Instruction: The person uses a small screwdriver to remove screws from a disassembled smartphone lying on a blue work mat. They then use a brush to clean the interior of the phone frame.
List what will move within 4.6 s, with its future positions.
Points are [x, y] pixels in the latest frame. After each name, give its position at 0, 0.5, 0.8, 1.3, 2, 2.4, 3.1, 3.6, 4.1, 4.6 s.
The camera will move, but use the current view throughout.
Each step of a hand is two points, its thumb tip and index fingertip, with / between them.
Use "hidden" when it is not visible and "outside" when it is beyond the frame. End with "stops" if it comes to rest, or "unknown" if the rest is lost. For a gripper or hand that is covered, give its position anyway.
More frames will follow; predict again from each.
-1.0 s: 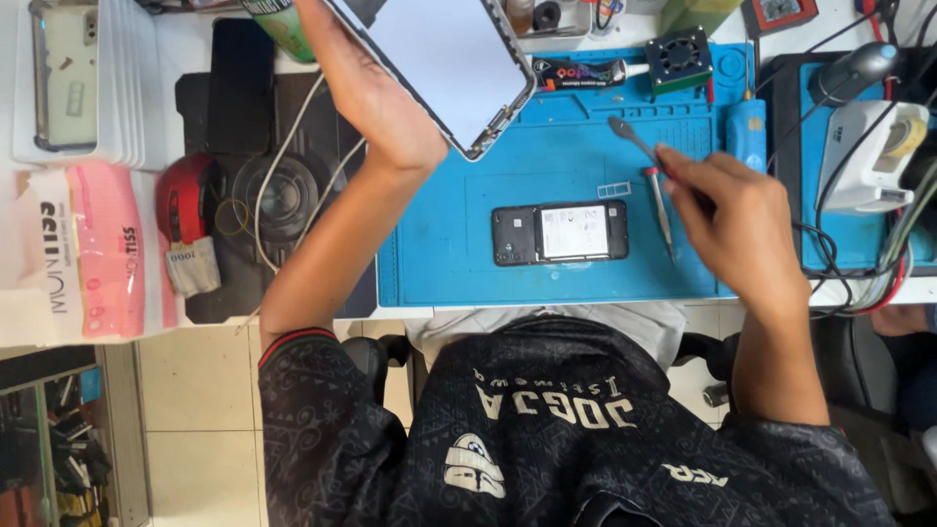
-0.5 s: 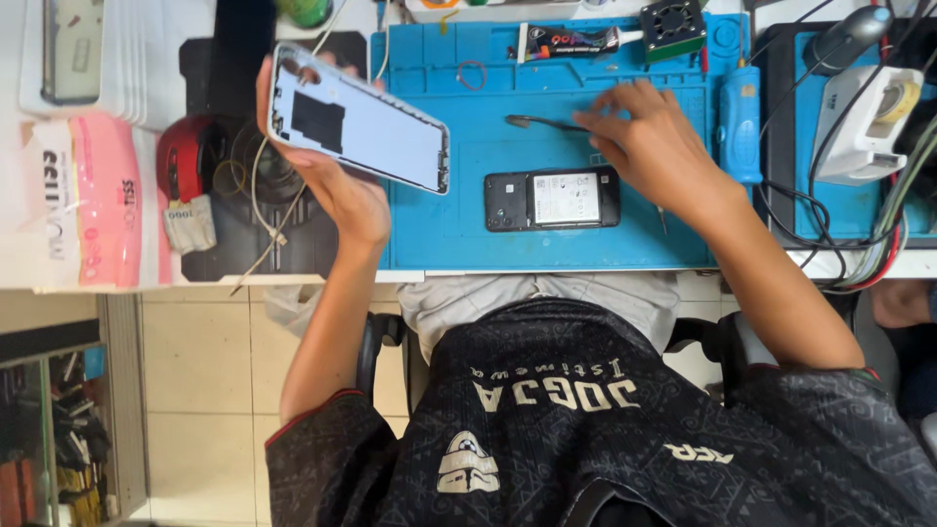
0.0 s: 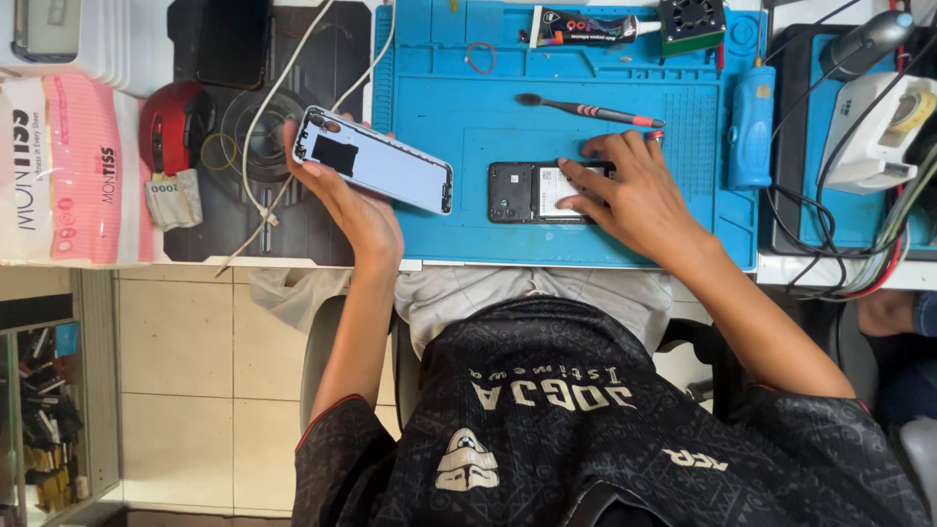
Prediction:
opened black smartphone body: [553, 192] [558, 189] [557, 187] [558, 185] [552, 170] [551, 177] [553, 175] [575, 177] [590, 181] [598, 186]
left hand: [303, 170]/[290, 124] [309, 166]/[306, 123] [316, 164]/[314, 123] [320, 163]/[322, 120] [324, 163]/[339, 122] [321, 163]/[339, 124] [321, 166]/[343, 126] stops
right hand: [561, 206]/[558, 162] [553, 199]/[551, 159] [552, 198]/[546, 158] [552, 195]/[548, 158] [525, 175]/[516, 138] [542, 185]/[539, 150] [549, 178]/[545, 147] [572, 182]/[588, 143] [607, 205]/[631, 153] [625, 228]/[660, 155]

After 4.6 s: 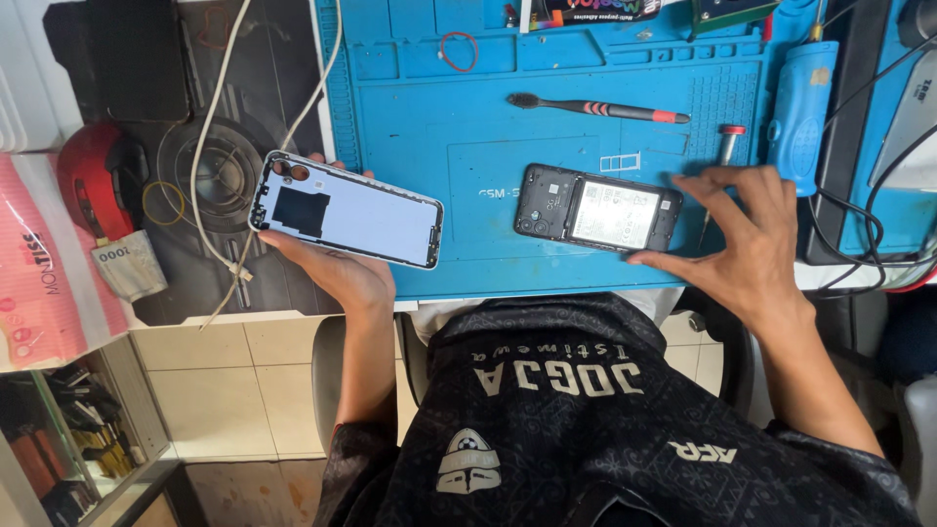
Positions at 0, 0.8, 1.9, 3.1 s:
light blue phone back cover: [347, 209] [351, 214] [530, 226] [559, 217]
opened black smartphone body: [597, 211] [599, 218] [545, 278] hidden
left hand: [264, 241]/[281, 167] [269, 245]/[264, 176] [475, 297]/[410, 204] [502, 260]/[500, 170]
right hand: [628, 264]/[672, 179] [635, 276]/[658, 202] [584, 267]/[625, 176] [616, 218]/[618, 175]

